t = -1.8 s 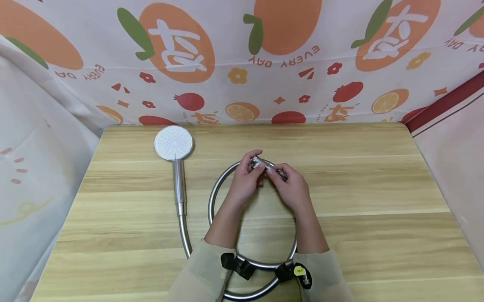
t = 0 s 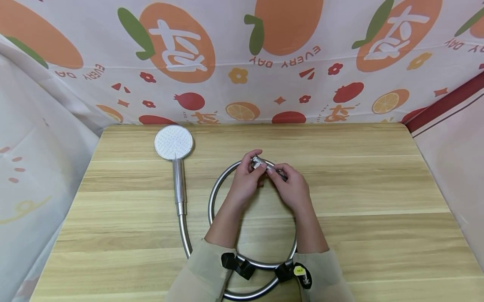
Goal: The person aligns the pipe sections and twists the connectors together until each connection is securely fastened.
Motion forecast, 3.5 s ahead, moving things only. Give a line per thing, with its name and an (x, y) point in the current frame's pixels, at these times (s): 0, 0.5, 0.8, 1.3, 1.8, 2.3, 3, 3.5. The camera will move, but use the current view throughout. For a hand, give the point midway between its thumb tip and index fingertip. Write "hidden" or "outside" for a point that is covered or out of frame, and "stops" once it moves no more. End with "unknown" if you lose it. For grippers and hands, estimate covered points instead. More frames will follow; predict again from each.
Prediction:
chrome pipe connector fitting: (268, 168) (268, 168) (267, 167) (267, 167) (267, 168) (268, 168) (270, 166) (291, 154)
left hand: (251, 157) (252, 157) (252, 157) (252, 157) (252, 157) (252, 157) (253, 155) (239, 156)
right hand: (257, 169) (257, 169) (257, 170) (257, 170) (257, 170) (258, 168) (260, 166) (283, 163)

